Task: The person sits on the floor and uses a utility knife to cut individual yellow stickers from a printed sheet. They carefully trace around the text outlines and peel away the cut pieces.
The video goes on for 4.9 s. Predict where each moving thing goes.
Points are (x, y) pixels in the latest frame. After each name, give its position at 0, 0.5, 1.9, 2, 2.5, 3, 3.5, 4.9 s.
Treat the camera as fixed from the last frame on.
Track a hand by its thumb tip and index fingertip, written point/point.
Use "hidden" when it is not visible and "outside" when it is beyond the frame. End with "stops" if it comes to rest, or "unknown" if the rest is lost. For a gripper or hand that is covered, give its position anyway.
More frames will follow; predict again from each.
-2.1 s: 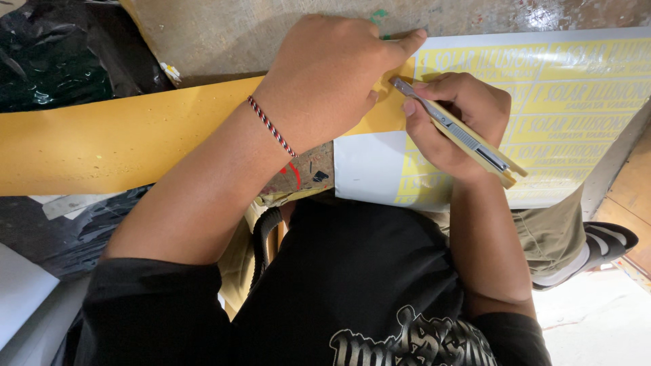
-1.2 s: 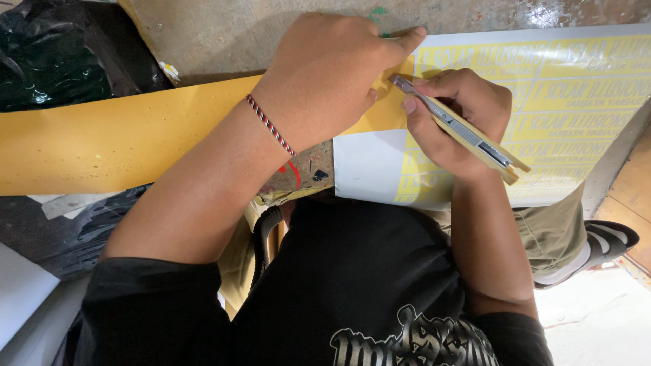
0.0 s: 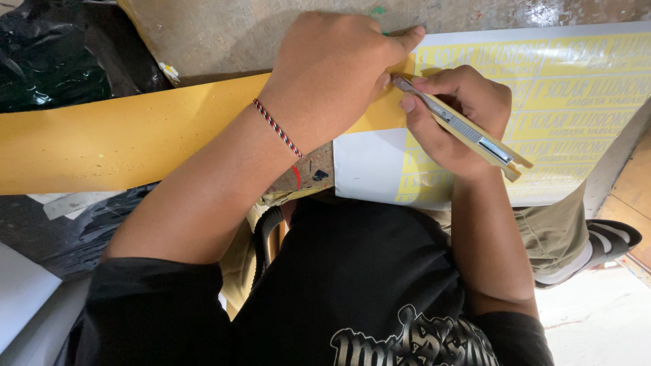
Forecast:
yellow utility knife: (461, 125) (480, 121) (508, 110) (506, 110) (504, 110) (503, 108) (503, 108) (534, 102)
left hand: (389, 78)/(422, 29) (395, 74)/(425, 2) (371, 80)/(412, 49) (372, 80)/(414, 47) (370, 80)/(416, 43) (370, 79)/(416, 45) (376, 83)/(427, 55) (387, 82)/(437, 62)
right hand: (408, 96)/(425, 93) (425, 96)/(441, 93) (471, 97)/(490, 89) (470, 96)/(488, 90) (468, 94)/(485, 88) (467, 95)/(484, 86) (466, 94)/(483, 86) (514, 86)/(522, 85)

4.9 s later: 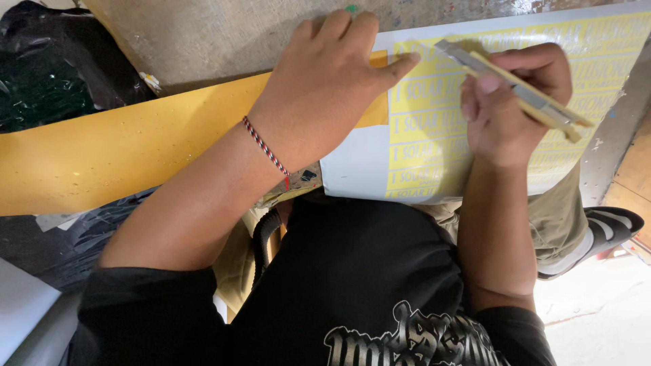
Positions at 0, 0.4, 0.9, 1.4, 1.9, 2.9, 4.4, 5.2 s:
yellow utility knife: (514, 88) (521, 87) (523, 85) (522, 87) (521, 85) (444, 97) (464, 97) (451, 116)
left hand: (362, 77)/(410, 54) (359, 83)/(407, 62) (353, 83)/(402, 60) (350, 84)/(406, 50) (353, 84)/(400, 62) (361, 71)/(383, 45) (356, 82)/(366, 50) (355, 85)/(368, 51)
right hand: (491, 73)/(501, 72) (504, 66)/(513, 64) (508, 68)/(515, 66) (506, 71)/(512, 69) (505, 72)/(510, 68) (416, 75)/(427, 71) (432, 84)/(454, 53) (407, 90)/(420, 83)

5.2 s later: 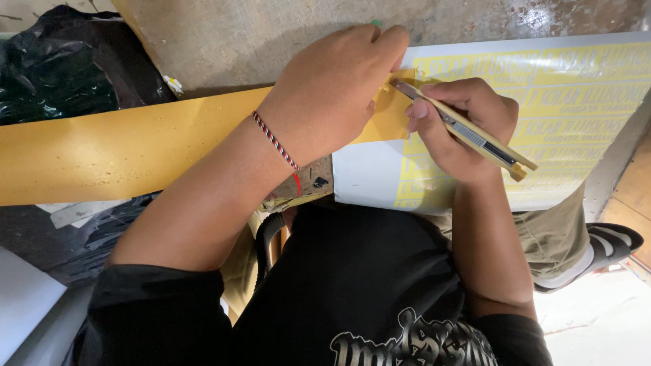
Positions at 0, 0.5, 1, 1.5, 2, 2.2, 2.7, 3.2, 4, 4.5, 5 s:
left hand: (370, 95)/(385, 63) (370, 96)/(383, 68) (370, 98)/(382, 69) (371, 99)/(382, 70) (370, 98)/(382, 70) (371, 98)/(383, 71) (373, 98)/(384, 71) (373, 98)/(384, 72) (372, 96)/(383, 70) (376, 100)/(380, 80) (375, 100)/(380, 81)

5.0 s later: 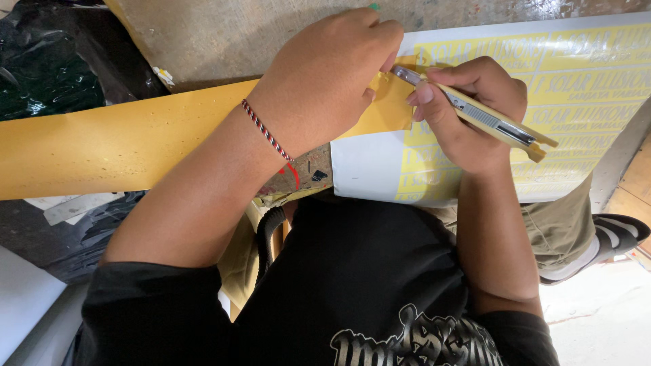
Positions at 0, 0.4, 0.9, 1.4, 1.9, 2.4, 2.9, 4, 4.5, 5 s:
yellow utility knife: (474, 111) (472, 110) (474, 110) (475, 111) (475, 109) (489, 106) (527, 102) (524, 60) (561, 103) (562, 106)
long golden-yellow vinyl strip: (189, 134) (189, 134) (189, 134) (189, 134) (189, 134) (190, 140) (188, 145) (187, 150) (201, 142) (201, 142)
left hand: (371, 88)/(376, 68) (372, 88)/(375, 69) (372, 89)/(379, 70) (375, 89)/(378, 83) (366, 94)/(376, 84) (370, 82)/(379, 65) (366, 79)/(380, 71) (360, 86)/(392, 61) (425, 119)/(437, 113) (443, 138)/(441, 135)
right hand: (422, 87)/(435, 86) (420, 87)/(434, 86) (419, 87)/(433, 85) (419, 88)/(432, 85) (419, 86)/(432, 85) (441, 86)/(450, 87) (488, 86)/(506, 75) (497, 59)/(501, 58) (563, 108)/(543, 93) (564, 110)/(543, 97)

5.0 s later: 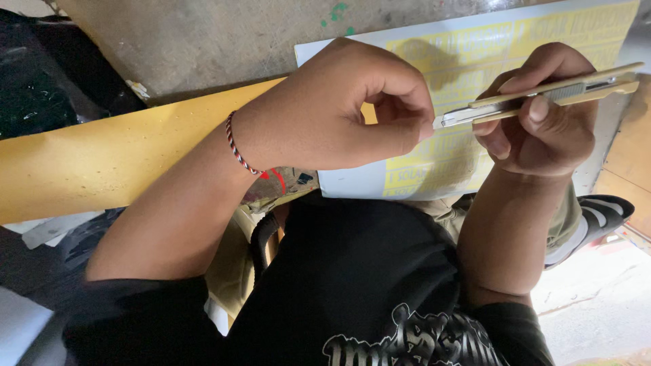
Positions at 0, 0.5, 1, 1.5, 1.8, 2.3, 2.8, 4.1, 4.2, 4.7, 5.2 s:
yellow utility knife: (537, 97) (537, 97) (541, 94) (530, 41) (510, 44) (510, 40) (507, 39) (518, 47) (525, 42) (517, 35) (489, 90)
left hand: (420, 134)/(418, 131) (428, 128)/(419, 132) (404, 82)/(395, 95) (363, 88)/(379, 58) (347, 89)/(376, 58) (345, 89)/(372, 59) (347, 89)/(370, 57) (351, 95)/(380, 52) (344, 94)/(378, 48) stops
right hand: (540, 100)/(519, 88) (536, 102)/(516, 91) (539, 93)/(524, 84) (512, 33)/(511, 38) (481, 40)/(485, 44) (482, 35)/(484, 39) (478, 35)/(476, 38) (506, 37)/(509, 38) (523, 34)/(522, 35) (507, 33)/(505, 20) (447, 73)/(451, 50)

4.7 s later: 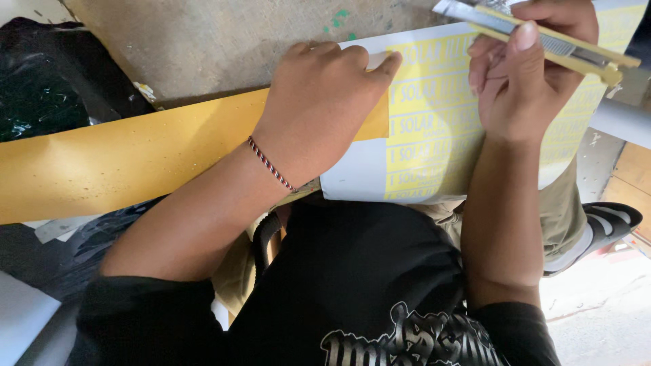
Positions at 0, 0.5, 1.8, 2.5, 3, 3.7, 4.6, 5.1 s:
yellow utility knife: (535, 38) (504, 93) (495, 94) (495, 93) (498, 92) (546, 67) (529, 69) (532, 65)
left hand: (351, 92)/(389, 49) (355, 90)/(388, 45) (359, 96)/(389, 48) (357, 95)/(390, 47) (369, 93)/(402, 53) (357, 101)/(387, 57) (356, 94)/(399, 55) (360, 101)/(400, 39)
right hand: (525, 35)/(523, 21) (462, 74)/(467, 50) (456, 72)/(453, 64) (455, 72)/(454, 61) (454, 68)/(452, 63) (516, 58)/(497, 48) (501, 51)/(485, 32) (490, 52)/(495, 36)

